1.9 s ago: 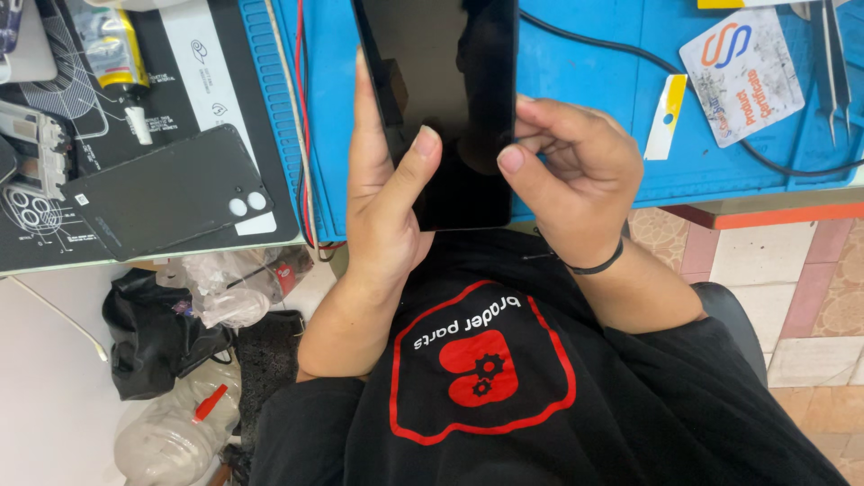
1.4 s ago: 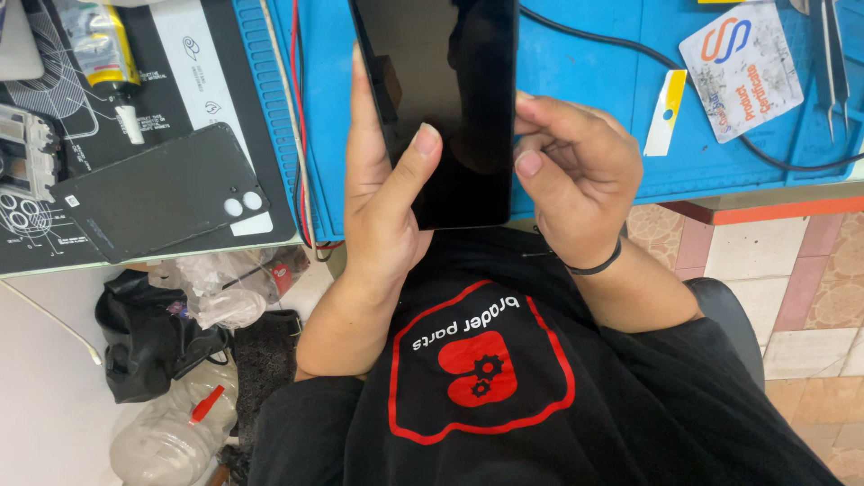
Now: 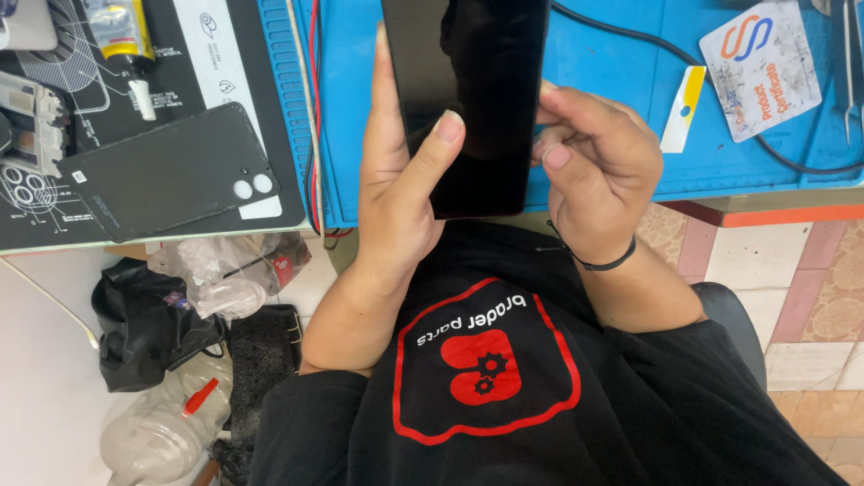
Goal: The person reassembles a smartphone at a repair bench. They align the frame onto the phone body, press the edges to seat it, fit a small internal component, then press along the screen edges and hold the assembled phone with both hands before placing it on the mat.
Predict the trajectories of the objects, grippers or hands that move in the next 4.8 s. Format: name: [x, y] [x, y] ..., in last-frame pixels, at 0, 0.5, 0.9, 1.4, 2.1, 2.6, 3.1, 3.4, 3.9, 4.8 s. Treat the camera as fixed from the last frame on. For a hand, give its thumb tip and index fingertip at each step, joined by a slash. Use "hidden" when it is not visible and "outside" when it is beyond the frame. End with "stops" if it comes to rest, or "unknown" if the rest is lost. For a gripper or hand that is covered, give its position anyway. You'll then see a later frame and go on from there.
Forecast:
black smartphone without back cover: [468, 62] [471, 62] [470, 63] [469, 62] [459, 84] [430, 139] [451, 123] [434, 122] [437, 126] [507, 171]
left hand: [456, 126]/[393, 42] [457, 125]/[391, 43] [455, 127]/[392, 41] [457, 129]/[390, 43] [455, 155]/[377, 63] [434, 162]/[471, 101] [403, 125]/[435, 79] [400, 115]/[409, 100] [394, 120]/[402, 102] [526, 223]/[480, 155]
right hand: [549, 147]/[554, 98] [551, 147]/[554, 103] [553, 149]/[556, 99] [550, 151]/[554, 97] [501, 184]/[527, 139] [470, 245]/[477, 225] [587, 205]/[530, 182] [535, 209]/[528, 211] [467, 260]/[465, 232] [564, 186]/[577, 195]

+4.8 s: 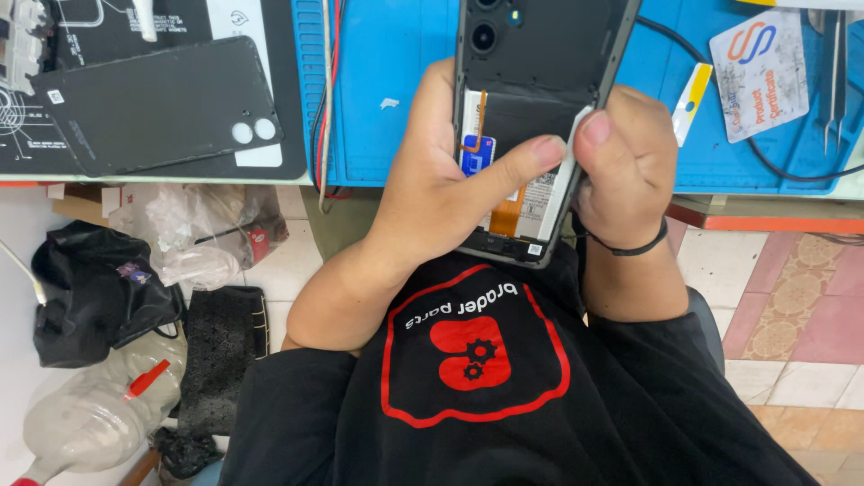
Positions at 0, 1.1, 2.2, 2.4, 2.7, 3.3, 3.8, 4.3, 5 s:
black smartphone without back cover: [529, 105] [561, 86] [711, 61] [692, 63] [626, 70] [601, 57] [557, 59] [478, 57] [469, 45]
left hand: [547, 153]/[507, 80] [529, 143]/[528, 53] [311, 49]/[323, 48] [252, 21]/[233, 24] [537, 177]/[503, 39] [557, 169]/[547, 102] [548, 158]/[529, 79] [426, 51]/[483, 67] [429, 84]/[444, 65]
right hand: [586, 123]/[588, 147] [573, 159]/[587, 50] [818, 108]/[625, 29] [776, 122]/[638, 1] [657, 122]/[576, 41] [561, 149]/[605, 5] [588, 118]/outside [466, 167]/[515, 89] [492, 137]/[530, 63]

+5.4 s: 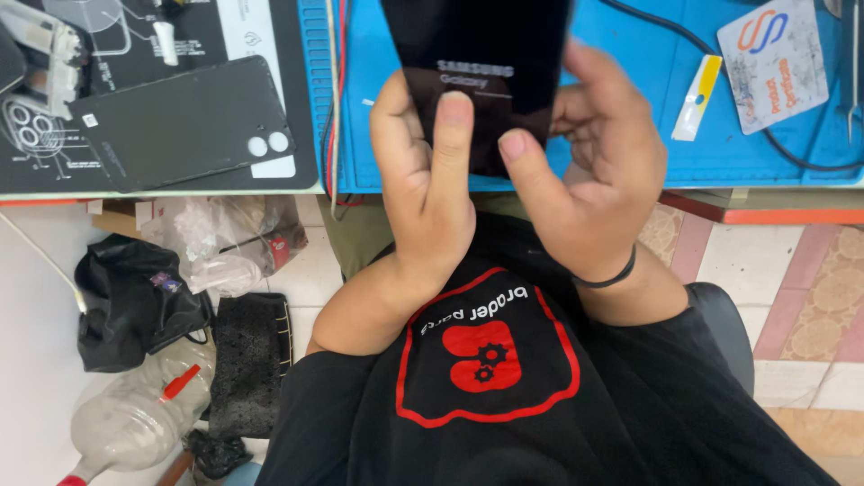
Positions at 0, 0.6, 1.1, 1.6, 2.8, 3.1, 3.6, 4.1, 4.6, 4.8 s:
black smartphone without back cover: [479, 47] [553, 79] [555, 77] [555, 77] [555, 77] [547, 71] [690, 8] [734, 55] outside outside
right hand: [510, 131]/[555, 78] [559, 113]/[533, 104] [540, 143]/[525, 127] [543, 144]/[537, 124] [575, 59]/outside [495, 147]/outside [591, 132]/outside [763, 102]/outside [638, 1]/outside [480, 43]/outside

